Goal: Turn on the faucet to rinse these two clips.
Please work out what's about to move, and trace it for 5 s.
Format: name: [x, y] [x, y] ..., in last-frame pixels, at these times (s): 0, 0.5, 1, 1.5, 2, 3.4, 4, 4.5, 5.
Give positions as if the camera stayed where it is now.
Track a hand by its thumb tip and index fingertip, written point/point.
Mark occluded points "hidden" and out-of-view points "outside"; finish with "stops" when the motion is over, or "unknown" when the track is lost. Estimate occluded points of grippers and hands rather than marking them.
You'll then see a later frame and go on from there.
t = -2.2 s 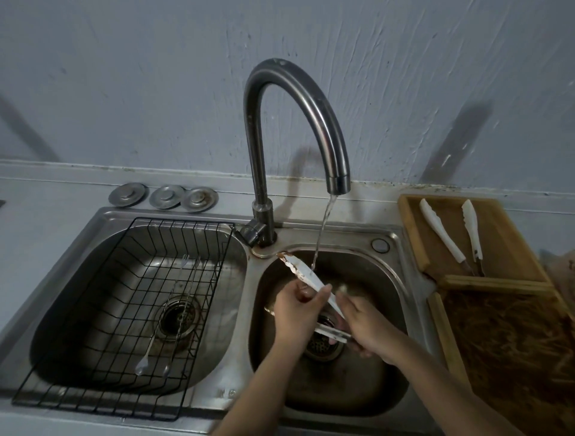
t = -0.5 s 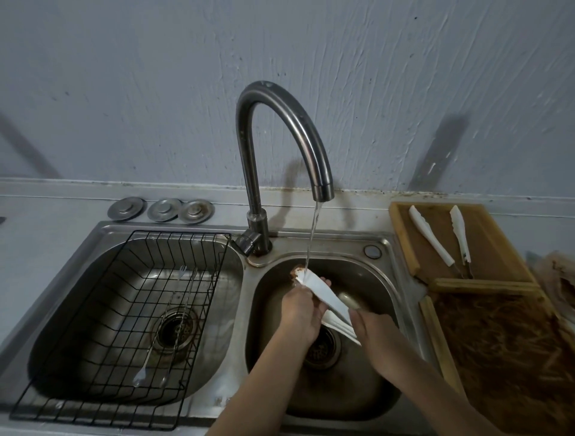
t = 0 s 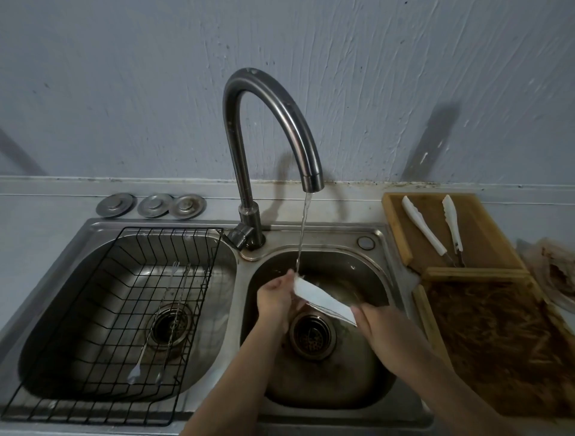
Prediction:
white plastic tongs: [325, 301] [326, 296] [325, 290] [332, 296] [336, 292] [340, 319] [344, 285] [338, 287] [342, 295]
left hand: [296, 274]/[300, 277] [289, 262]/[299, 283] [300, 262]/[305, 260] [301, 268]/[306, 263] [298, 262]/[305, 249] [295, 274]/[297, 273] [299, 268]/[304, 260] [303, 276]/[305, 257] [296, 274]/[303, 293]
right hand: [351, 305]/[355, 324] [355, 298]/[358, 315] [354, 294]/[360, 320] [361, 300]/[368, 328] [363, 293]/[372, 326] [362, 303]/[367, 332] [345, 313]/[355, 279] [345, 322]/[355, 295] [359, 327]/[364, 303]

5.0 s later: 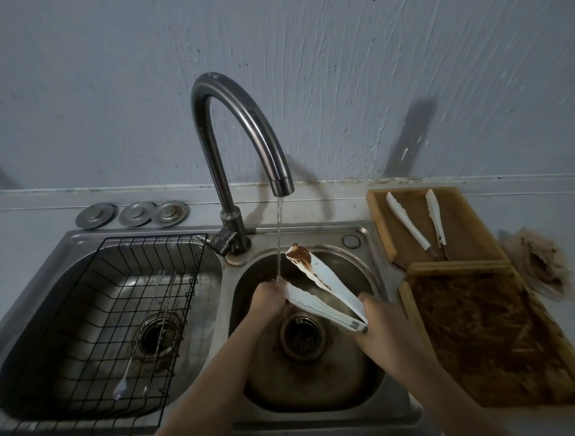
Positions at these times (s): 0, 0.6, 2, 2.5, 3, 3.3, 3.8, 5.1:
white plastic tongs: [327, 296] [326, 297] [327, 297] [316, 283] [312, 295] [303, 307] [312, 310] [319, 296]
left hand: [282, 276]/[290, 295] [287, 286]/[292, 296] [281, 295]/[293, 292] [290, 281]/[272, 259] [279, 275]/[265, 268] [318, 306]/[265, 277] [290, 282]/[280, 282] [282, 277]/[293, 288]
right hand: [344, 328]/[348, 303] [347, 329]/[348, 303] [342, 332]/[349, 304] [324, 318]/[336, 299] [320, 331]/[330, 308] [328, 331]/[325, 304] [322, 316]/[327, 307] [352, 299]/[344, 299]

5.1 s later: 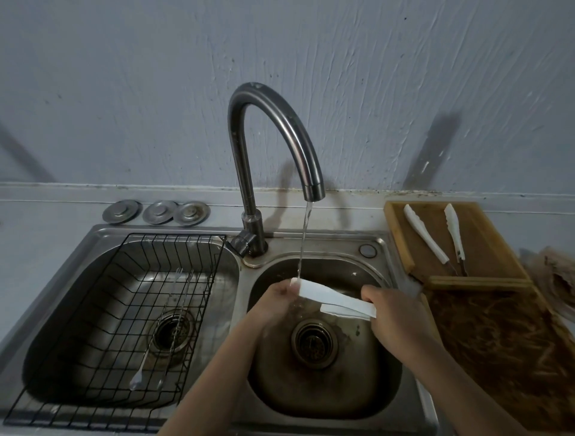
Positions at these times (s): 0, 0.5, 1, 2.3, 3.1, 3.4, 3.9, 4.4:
white plastic tongs: [336, 302] [325, 293] [314, 281] [335, 300] [327, 282] [318, 279] [313, 276] [309, 273]
left hand: [299, 281]/[309, 292] [336, 281]/[278, 259] [315, 267]/[286, 271] [288, 264]/[299, 261] [285, 274]/[296, 283] [283, 262]/[298, 259] [284, 263]/[285, 252] [270, 255]/[274, 257]
right hand: [369, 307]/[362, 307] [342, 307]/[340, 294] [309, 286]/[321, 279] [349, 273]/[357, 293] [354, 276]/[363, 309] [343, 274]/[352, 308] [330, 299]/[336, 268] [331, 278]/[328, 259]

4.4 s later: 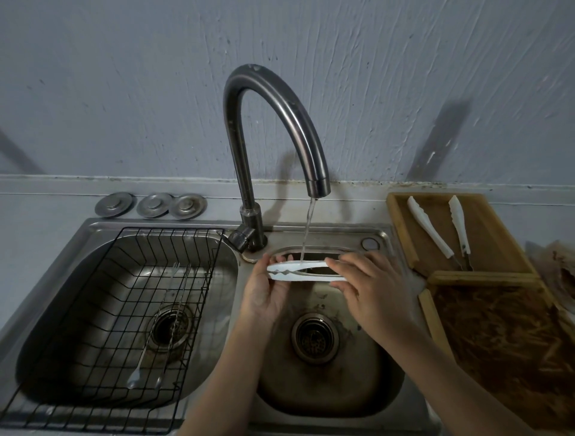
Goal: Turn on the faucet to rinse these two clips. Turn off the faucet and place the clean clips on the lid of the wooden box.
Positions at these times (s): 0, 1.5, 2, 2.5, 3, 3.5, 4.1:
white plastic tongs: [311, 271] [295, 274] [315, 292] [313, 301] [343, 307] [468, 234] [441, 224]
left hand: [270, 251]/[275, 253] [236, 245]/[209, 245] [235, 234]/[226, 228] [237, 237]/[230, 231] [263, 245]/[222, 227] [388, 248]/[391, 247] [401, 252]/[416, 237]
right hand: [334, 276]/[331, 255] [305, 277]/[313, 298] [318, 294]/[330, 286] [317, 312]/[333, 289] [347, 321]/[361, 296] [469, 250]/[489, 239] [431, 230]/[451, 223]

